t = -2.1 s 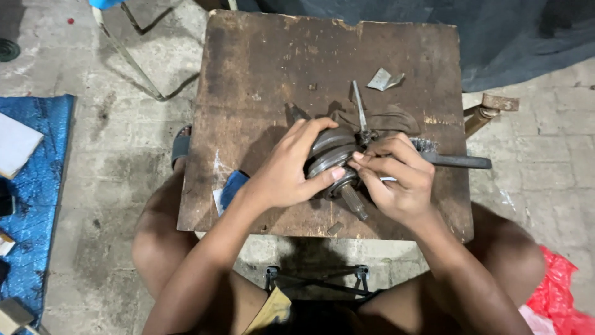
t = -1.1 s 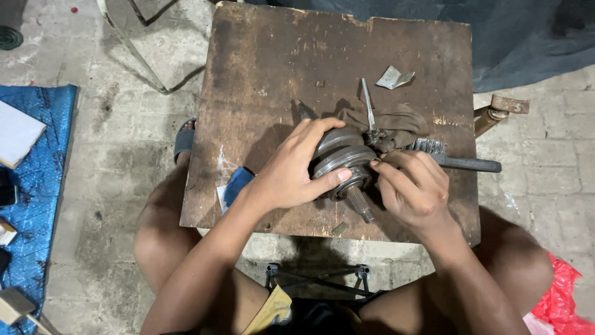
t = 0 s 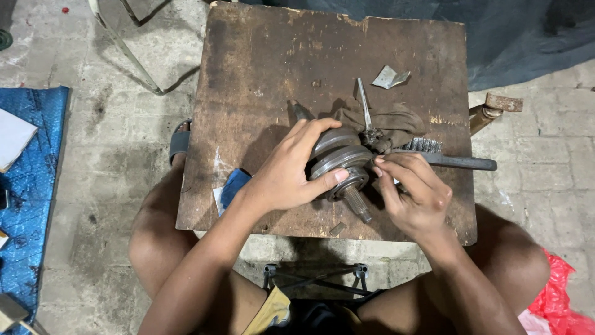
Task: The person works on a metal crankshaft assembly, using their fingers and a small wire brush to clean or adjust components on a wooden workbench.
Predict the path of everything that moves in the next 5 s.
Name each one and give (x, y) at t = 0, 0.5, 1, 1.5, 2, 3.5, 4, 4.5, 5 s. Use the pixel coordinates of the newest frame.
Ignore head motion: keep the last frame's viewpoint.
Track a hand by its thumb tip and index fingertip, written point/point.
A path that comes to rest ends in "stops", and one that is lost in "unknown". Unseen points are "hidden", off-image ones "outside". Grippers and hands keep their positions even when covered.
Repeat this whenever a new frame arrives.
left hand: (345, 174)/(340, 125) (346, 173)/(341, 126) (346, 175)/(343, 126) (346, 179)/(341, 129) (344, 180)/(339, 131) (349, 177)/(345, 129) (349, 177)/(344, 127) (347, 179)/(343, 127) (335, 181)/(341, 129)

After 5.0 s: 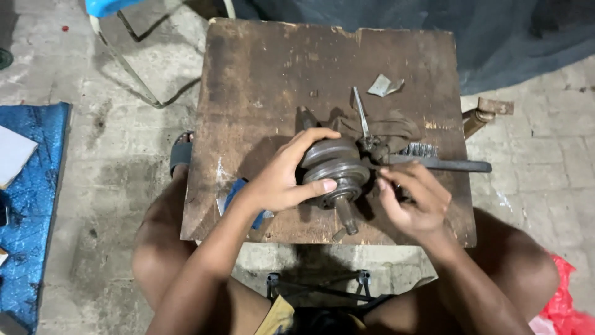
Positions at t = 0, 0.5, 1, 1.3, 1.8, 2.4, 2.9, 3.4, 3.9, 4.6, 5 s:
thin flat metal blade: (394, 184) (387, 186) (389, 186) (390, 188) (387, 189) (388, 187) (381, 188) (388, 188) (396, 187) stops
right hand: (381, 179)/(382, 176) (363, 180)/(369, 170) (367, 178)/(372, 177) (366, 178)/(370, 175) (363, 181)/(370, 184) (363, 180)/(372, 181) (351, 176)/(360, 176) (363, 177)/(372, 178) (367, 180)/(379, 188) (362, 173)/(371, 178) (362, 173)/(374, 177)

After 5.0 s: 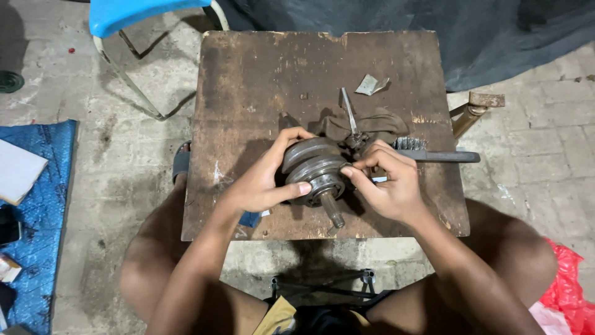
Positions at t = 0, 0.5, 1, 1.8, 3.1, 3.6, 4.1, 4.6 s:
left hand: (312, 190)/(313, 142) (310, 191)/(312, 141) (310, 190)/(313, 140) (307, 189)/(310, 140) (306, 189)/(311, 138) (304, 190)/(310, 139) (313, 185)/(314, 138) (321, 182)/(322, 136)
right hand: (344, 166)/(355, 169) (347, 169)/(356, 172) (349, 169)/(359, 171) (339, 164)/(347, 153) (337, 171)/(340, 158) (345, 173)/(342, 157) (339, 166)/(342, 152) (333, 164)/(340, 146)

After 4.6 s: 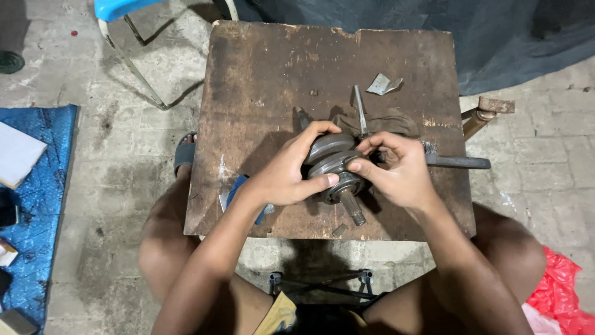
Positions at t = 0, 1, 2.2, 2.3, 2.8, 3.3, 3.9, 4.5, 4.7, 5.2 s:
metal crankshaft assembly: (334, 164) (329, 169) (330, 170) (328, 168) (323, 167) (314, 166) (314, 168) (315, 167) (322, 167) (323, 168)
thin flat metal blade: hidden hidden (384, 181) (382, 182) (374, 181) (364, 181) (369, 177) (370, 178) (372, 178) (365, 178)
left hand: (336, 181)/(340, 133) (334, 184)/(341, 143) (335, 184)/(337, 142) (332, 180)/(333, 144) (335, 177)/(323, 142) (316, 175)/(314, 142) (312, 150)/(314, 148) (311, 146)/(311, 147) (315, 144)/(315, 146) (322, 145)/(319, 144)
right hand: (348, 163)/(356, 145) (353, 174)/(363, 164) (361, 175)/(360, 160) (358, 173)/(357, 159) (347, 169)/(347, 157) (332, 172)/(333, 162) (332, 174)/(336, 169) (334, 173)/(340, 166) (330, 170)/(344, 166) (332, 172)/(347, 165)

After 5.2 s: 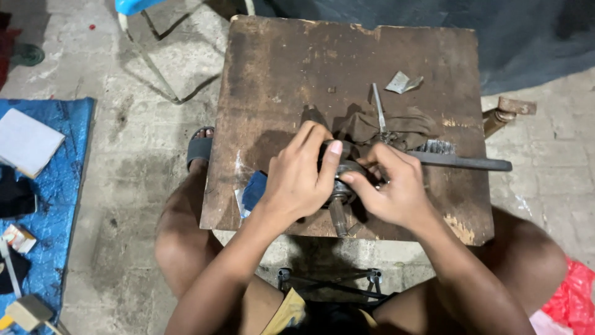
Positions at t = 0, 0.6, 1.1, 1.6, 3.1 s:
thin flat metal blade: (381, 181) (389, 183) (388, 182) (375, 167) (389, 184)
right hand: (347, 174)/(362, 167) (357, 175)/(370, 171) (356, 170)/(366, 172) (359, 170)/(369, 170) (354, 170)/(350, 163)

